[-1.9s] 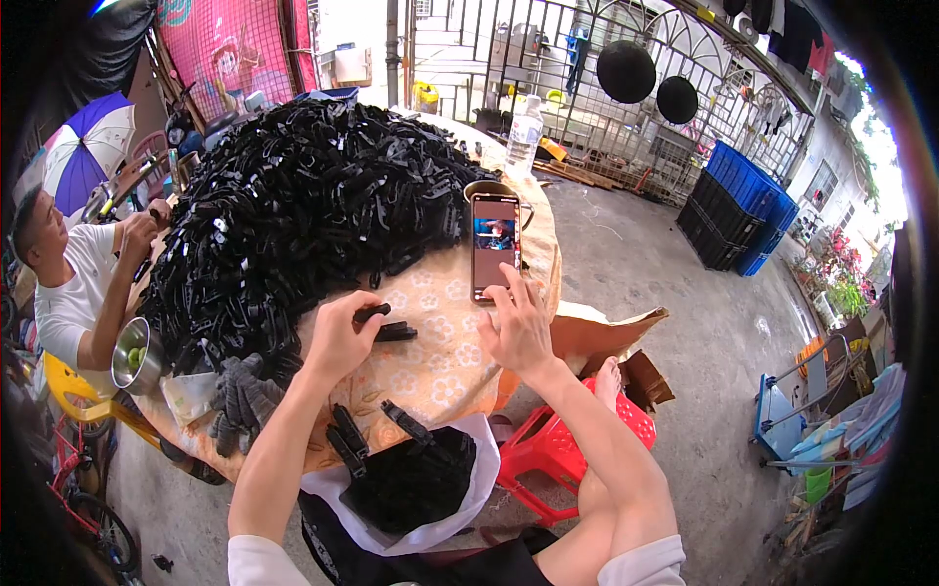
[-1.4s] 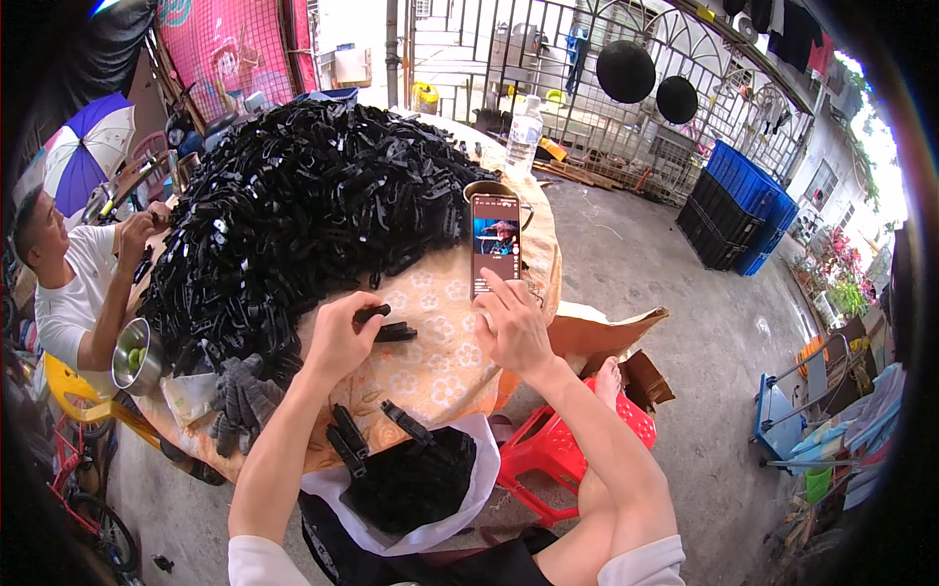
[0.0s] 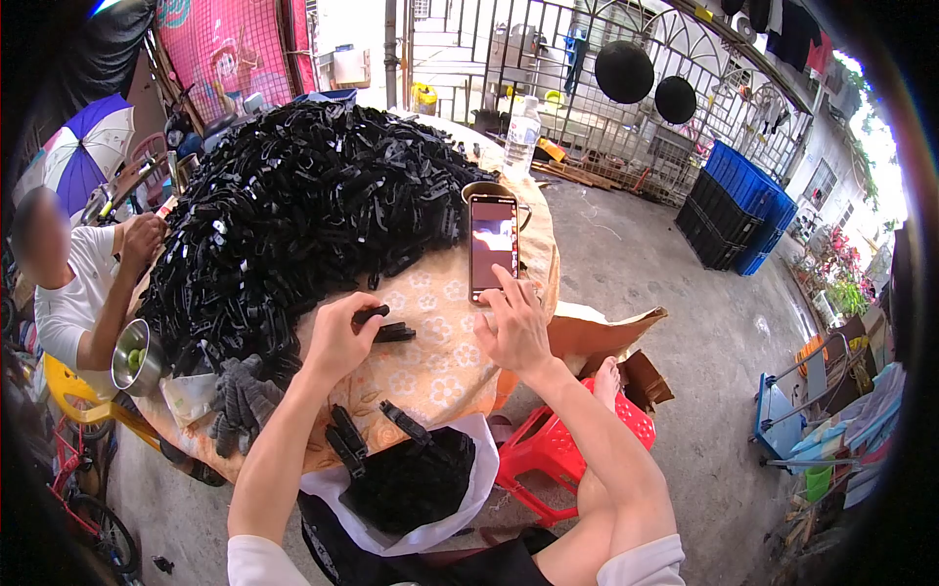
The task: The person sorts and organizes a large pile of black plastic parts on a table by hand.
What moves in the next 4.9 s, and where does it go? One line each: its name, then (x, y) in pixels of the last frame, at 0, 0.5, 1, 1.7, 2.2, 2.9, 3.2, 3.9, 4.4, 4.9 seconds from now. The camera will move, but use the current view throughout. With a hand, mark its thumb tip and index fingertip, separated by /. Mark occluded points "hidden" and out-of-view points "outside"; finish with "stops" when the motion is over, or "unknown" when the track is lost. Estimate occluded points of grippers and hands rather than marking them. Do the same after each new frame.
black plastic clip: (371, 312) (371, 311) (375, 316) (410, 315) (412, 316) (414, 318) (388, 303) (391, 299) (392, 301) (391, 350)
black plastic piece: hidden hidden hidden hidden hidden (366, 269) (357, 295) hidden hidden hidden
left hand: (378, 318)/(377, 304) (377, 319)/(376, 303) (385, 322)/(387, 296) (386, 333)/(388, 327) (396, 275)/(406, 257) (383, 276)/(375, 254) (363, 281)/(366, 283) (392, 300)/(389, 283) (377, 285)/(380, 281) (346, 274)/(353, 273)
right hand: (482, 318)/(488, 299) (477, 318)/(481, 298) (390, 313)/(388, 295) (417, 291)/(413, 289) (403, 311)/(405, 306) (421, 327)/(420, 313) (396, 314)/(397, 294) (397, 308)/(395, 291) (404, 306)/(403, 304) (401, 344)/(400, 333)

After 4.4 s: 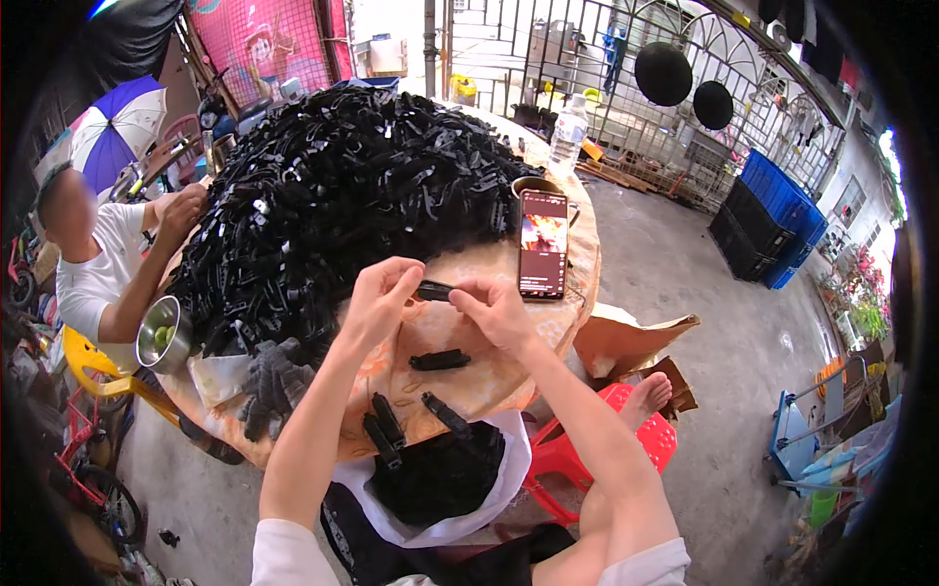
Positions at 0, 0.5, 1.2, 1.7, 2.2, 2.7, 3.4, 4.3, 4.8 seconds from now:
black plastic clip: (434, 292) (430, 341) (436, 322) (443, 335) (438, 375) hidden hidden hidden hidden
black plastic clip: (439, 360) (439, 360) (439, 360) (439, 360) (429, 388) hidden hidden hidden hidden
black plastic clip: hidden hidden hidden hidden hidden (395, 306) (395, 306) (395, 306) (442, 324)
black plastic piece: hidden hidden hidden hidden hidden hidden (415, 282) (428, 294) (445, 315)
left hand: (421, 275)/(423, 270) (388, 262)/(395, 262) (395, 267)/(402, 266) (378, 270)/(381, 254) (390, 287)/(396, 271) (374, 250)/(379, 255) (393, 279)/(401, 266) (432, 296)/(430, 284) (445, 335)/(453, 298)
right hand: (446, 297)/(444, 295) (441, 335)/(441, 324) (438, 332)/(438, 317) (441, 347)/(439, 333) (427, 399)/(425, 368) (438, 283)/(433, 260) (446, 300)/(448, 292) (461, 323)/(456, 300) (444, 326)/(440, 313)

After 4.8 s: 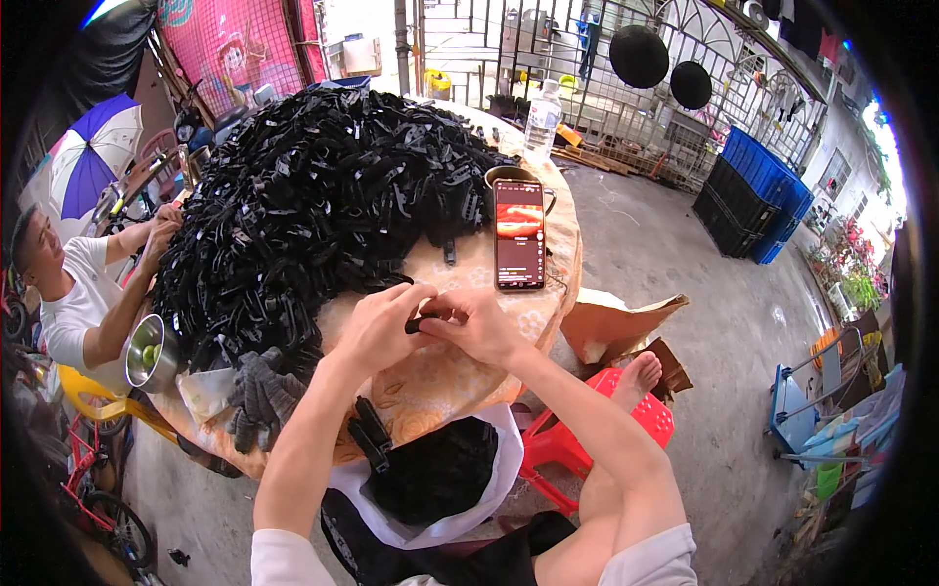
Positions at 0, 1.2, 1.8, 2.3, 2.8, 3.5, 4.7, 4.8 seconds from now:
black plastic clip: (421, 322) (411, 325) (443, 314) (413, 343) stops
small black plastic piece: (449, 253) (449, 253) (449, 253) (449, 253) (445, 254) (430, 302) stops
black plastic clip: hidden hidden hidden (394, 278) (393, 279) (395, 290) (409, 294) (410, 294)
left hand: (428, 333)/(432, 294) (401, 337)/(403, 320) (411, 311)/(411, 299) (365, 304)/(377, 276) (372, 297)/(367, 281) (412, 297)/(398, 275) (399, 305)/(419, 275) (401, 305)/(419, 277)
right hand: (425, 324)/(421, 311) (421, 332)/(418, 322) (430, 323)/(423, 309) (420, 332)/(420, 312) (439, 277)/(442, 274) (424, 309)/(423, 284) (424, 297)/(424, 285) (422, 299)/(421, 287)

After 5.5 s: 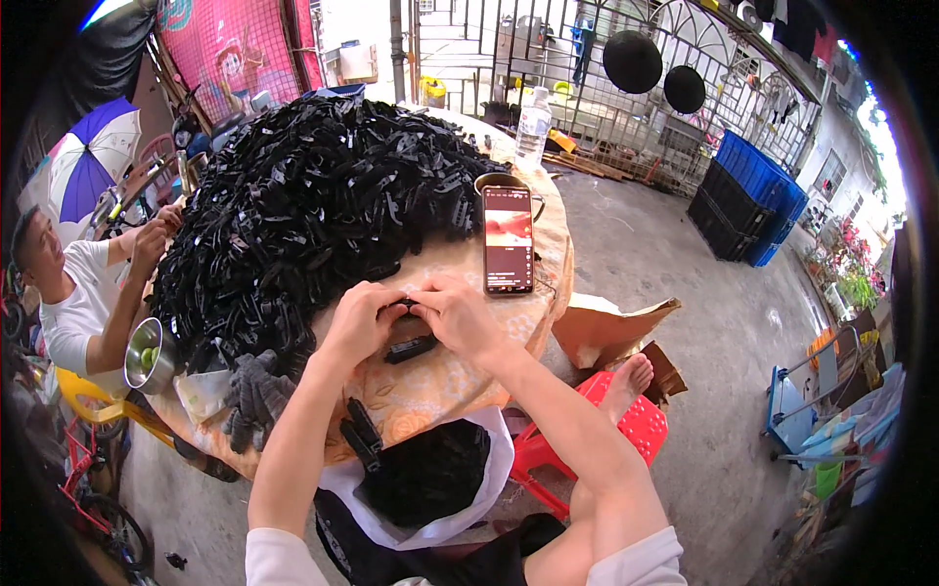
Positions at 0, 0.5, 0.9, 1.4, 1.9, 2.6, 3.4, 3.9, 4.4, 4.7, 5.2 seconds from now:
black plastic clip: (411, 349) (411, 349) (411, 349) (411, 349) (411, 349) (411, 349) (413, 371) (415, 391) stops
black plastic clip: (406, 303) (405, 303) (410, 303) (411, 300) (416, 300) (408, 324) (405, 354) (415, 374) stops
black plastic piece: hidden hidden hidden hidden hidden hidden hidden (358, 271) (325, 269) stops
left hand: (399, 311)/(406, 297) (397, 309)/(402, 300) (404, 307)/(405, 296) (404, 308)/(407, 299) (401, 307)/(404, 297) (364, 295)/(366, 280) (367, 300)/(370, 290) (357, 280)/(359, 254) (335, 272)/(331, 248) stops
right hand: (420, 307)/(411, 295) (416, 307)/(406, 294) (423, 306)/(414, 294) (421, 303)/(412, 291) (420, 302)/(419, 289) (425, 326)/(421, 312) (429, 348)/(418, 342) (423, 302)/(417, 293) (389, 277)/(396, 242) (383, 282)/(399, 259) (391, 279)/(411, 265)

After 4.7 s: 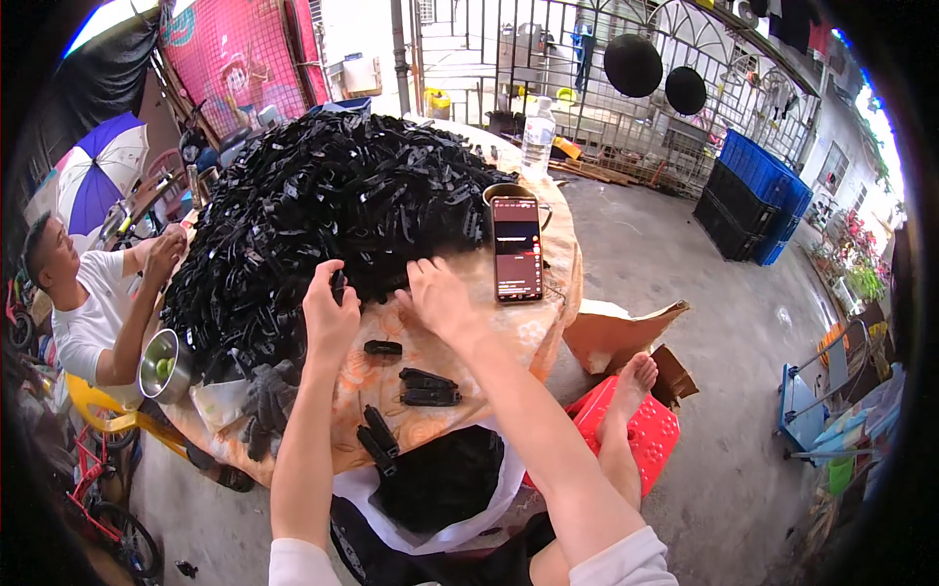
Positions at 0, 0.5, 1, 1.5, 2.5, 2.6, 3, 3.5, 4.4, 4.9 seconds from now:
black plastic piece: (339, 284) (343, 285) (366, 286) (410, 303) (408, 319) (408, 319) hidden hidden hidden hidden
black plastic clip: hidden hidden (424, 323) (422, 332) (423, 328) (421, 326) (408, 326) (417, 328) (423, 332) (427, 343)
left hand: (346, 289)/(341, 264) (352, 288)/(348, 264) (371, 290)/(371, 270) (407, 307)/(409, 291) (417, 332)/(420, 319) (414, 332)/(419, 319) (409, 335)/(408, 324) (408, 330)/(407, 320) (380, 309)/(392, 306) (383, 337)/(384, 325)
right hand: (398, 291)/(413, 268) (406, 289)/(425, 274) (444, 335)/(451, 328) (436, 314)/(435, 294) (431, 338)/(431, 326) (432, 340)/(431, 328) (426, 337)/(422, 330) (430, 339)/(424, 327) (437, 339)/(429, 324) (442, 348)/(437, 333)

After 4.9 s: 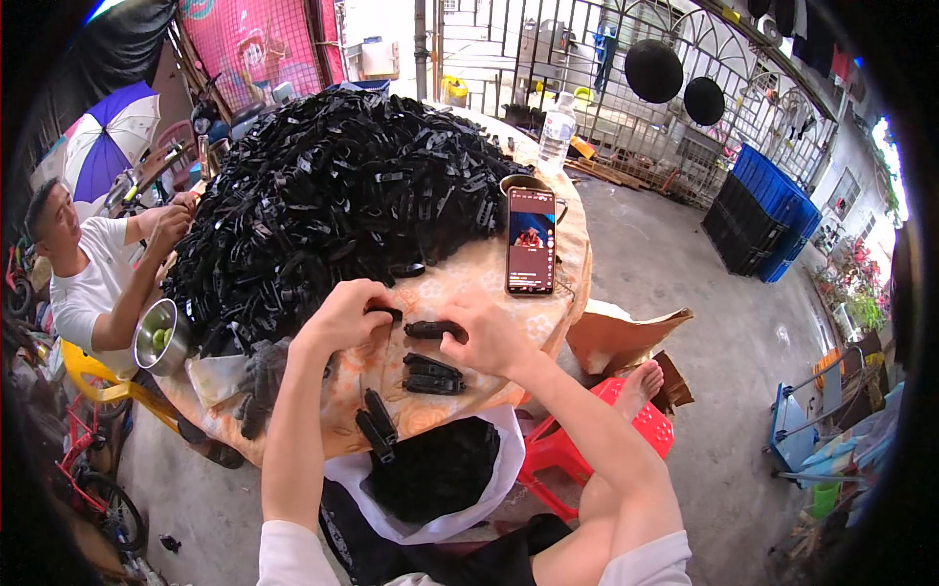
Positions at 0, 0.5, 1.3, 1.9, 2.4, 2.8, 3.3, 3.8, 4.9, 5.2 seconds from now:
small black plastic piece: (386, 312) (388, 301) (366, 275) (431, 289) (429, 301) (429, 311) (428, 314) (431, 313) (445, 310) (444, 310)
black plastic clip: (406, 270) (406, 270) (414, 281) (429, 318) (429, 318) (428, 320) (428, 320) (432, 318) (442, 315) (441, 315)
left hand: (387, 321)/(389, 308) (393, 306)/(396, 296) (382, 267)/(372, 255) (421, 293)/(421, 287) (411, 302)/(416, 296) (412, 316)/(415, 310) (410, 317)/(412, 312) (413, 323)/(415, 311) (426, 316)/(439, 304) (426, 316)/(437, 303)
right hand: (447, 336)/(443, 320) (449, 329)/(444, 316) (436, 273)/(426, 260) (438, 304)/(439, 288) (443, 307)/(439, 293) (442, 316)/(437, 302) (441, 319)/(436, 305) (449, 306)/(447, 292) (540, 265)/(545, 255) (544, 261)/(546, 256)

